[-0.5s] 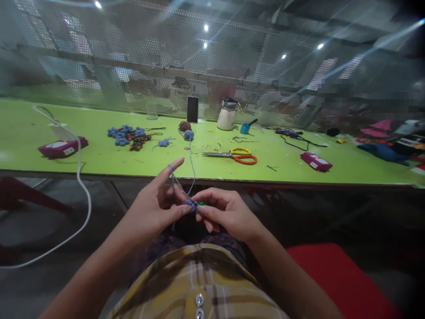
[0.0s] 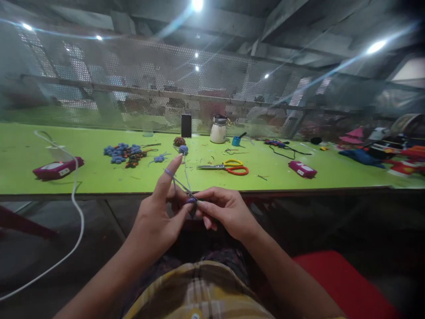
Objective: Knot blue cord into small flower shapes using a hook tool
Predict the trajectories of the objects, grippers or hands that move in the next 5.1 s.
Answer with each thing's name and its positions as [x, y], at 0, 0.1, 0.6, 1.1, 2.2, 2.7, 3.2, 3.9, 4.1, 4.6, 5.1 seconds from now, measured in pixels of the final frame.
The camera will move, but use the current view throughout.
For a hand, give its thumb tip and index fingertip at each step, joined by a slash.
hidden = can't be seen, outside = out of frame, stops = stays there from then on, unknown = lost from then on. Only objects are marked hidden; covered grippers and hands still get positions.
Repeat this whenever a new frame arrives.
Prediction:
blue cord flower in progress: [192, 203] [194, 200] [196, 199] [199, 207] [202, 209] [199, 213] [200, 216] [201, 218] [198, 220] [198, 217] [202, 211]
green-handled crochet hook: [199, 205] [203, 206] [203, 199] [204, 203] [208, 207] [211, 211] [216, 214] [217, 214] [217, 215] [213, 218] [210, 214]
left hand: [193, 205]/[173, 157] [196, 203]/[170, 158] [203, 197]/[183, 161] [202, 203]/[193, 173] [205, 211]/[189, 174] [202, 212]/[191, 175] [202, 215]/[193, 175] [203, 218]/[191, 173] [201, 219]/[191, 172] [202, 213]/[200, 182] [206, 216]/[200, 178]
right hand: [198, 205]/[192, 200] [202, 203]/[195, 198] [204, 200]/[196, 194] [204, 206]/[197, 198] [210, 212]/[204, 207] [215, 217]/[207, 210] [221, 220]/[212, 213] [221, 222]/[211, 215] [223, 223]/[213, 216] [219, 224]/[210, 219] [207, 211]/[201, 208]

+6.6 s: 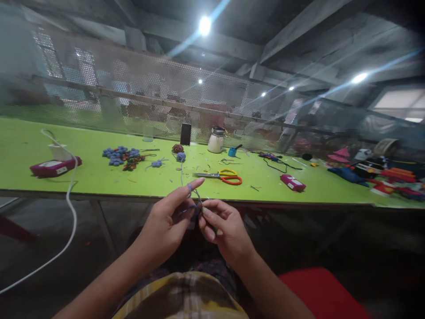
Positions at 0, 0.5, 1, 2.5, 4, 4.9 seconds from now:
blue cord flower in progress: [197, 212] [183, 215] [187, 218] [186, 222] [192, 221] [190, 231]
left hand: [195, 209]/[200, 178] [181, 212]/[188, 178] [192, 215]/[199, 200] [188, 220]/[198, 194] [194, 217]/[184, 180] [192, 226]/[180, 180]
right hand: [204, 210]/[201, 207] [204, 224]/[198, 215] [204, 220]/[200, 214] [202, 217]/[198, 211] [204, 218]/[196, 210] [201, 222]/[192, 212]

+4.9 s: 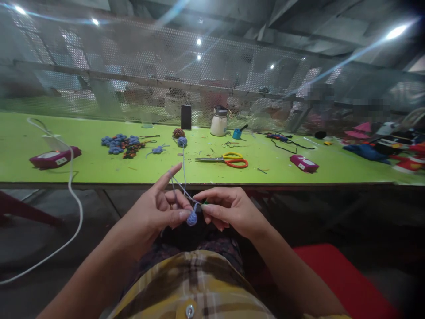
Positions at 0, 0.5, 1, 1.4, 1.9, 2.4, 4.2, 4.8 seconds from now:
blue cord flower in progress: [192, 218] [184, 224] [180, 224] [183, 224] [192, 214] [193, 215] hidden [281, 123]
green-handled crochet hook: [203, 204] [205, 209] [206, 210] [205, 210] [200, 202] [203, 205] hidden [286, 124]
left hand: [193, 214]/[179, 166] [186, 218]/[185, 169] [184, 218]/[184, 168] [186, 216]/[182, 166] [193, 209]/[179, 161] [194, 210]/[185, 170] [167, 172]/[170, 175] [179, 126]/[176, 134]
right hand: [203, 209]/[194, 199] [208, 216]/[201, 211] [211, 216]/[202, 211] [210, 217]/[201, 212] [202, 207]/[193, 195] [207, 212]/[198, 201] [278, 256]/[262, 266] [280, 125]/[284, 126]

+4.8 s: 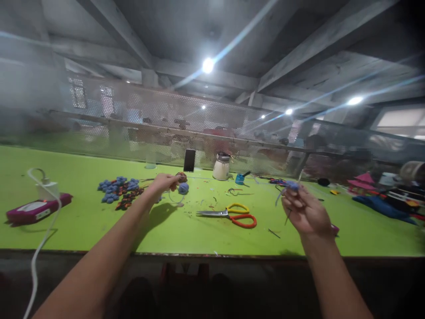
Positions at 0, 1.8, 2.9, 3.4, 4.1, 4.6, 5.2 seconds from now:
blue cord flower in progress: [292, 186] [227, 178] [223, 171] [212, 184] [207, 192] [203, 193] [201, 198]
green-handled crochet hook: [297, 188] [235, 186] [229, 180] [219, 182] [210, 189] [208, 191] [208, 193]
right hand: [291, 188]/[296, 189] [230, 175]/[232, 180] [223, 170]/[225, 174] [215, 181]/[216, 184] [208, 189]/[209, 191] [205, 193]/[205, 192] [207, 195]/[203, 192]

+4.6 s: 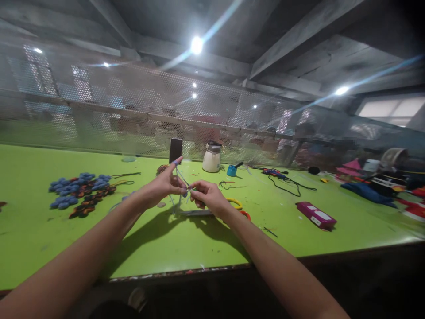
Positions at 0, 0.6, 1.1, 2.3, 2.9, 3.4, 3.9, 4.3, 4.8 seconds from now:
blue cord flower in progress: [187, 191] [186, 197] [185, 197] [186, 199] [185, 200] [185, 200] [185, 198] [185, 192] [186, 188]
green-handled crochet hook: [193, 190] [194, 191] [195, 193] [199, 196] [200, 198] [196, 200] [192, 199] [193, 197] [197, 192]
left hand: [189, 192]/[180, 159] [186, 196]/[177, 169] [185, 197]/[180, 170] [187, 197]/[180, 170] [186, 200]/[180, 172] [186, 200]/[181, 173] [186, 198]/[184, 173] [186, 193]/[179, 167] [185, 189]/[173, 170]
right hand: [189, 192]/[190, 190] [191, 194]/[188, 190] [192, 196]/[187, 191] [200, 200]/[191, 197] [201, 202]/[190, 197] [200, 203]/[188, 197] [201, 205]/[186, 197] [190, 197]/[186, 192] [192, 192]/[185, 187]

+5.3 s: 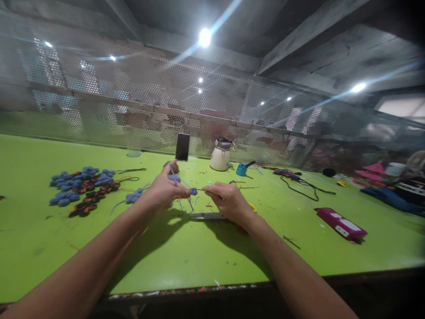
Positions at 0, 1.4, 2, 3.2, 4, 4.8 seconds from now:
green-handled crochet hook: [207, 191] [206, 197] [205, 197] [199, 194] [203, 196] [204, 201]
left hand: [195, 191]/[176, 164] [197, 196]/[194, 175] [198, 198]/[195, 176] [196, 197]/[195, 177] [196, 197]/[193, 177] [196, 196]/[198, 177]
right hand: [209, 193]/[201, 191] [204, 199]/[195, 195] [201, 199]/[195, 198] [197, 196]/[198, 198] [201, 198]/[193, 194] [196, 198]/[200, 199]

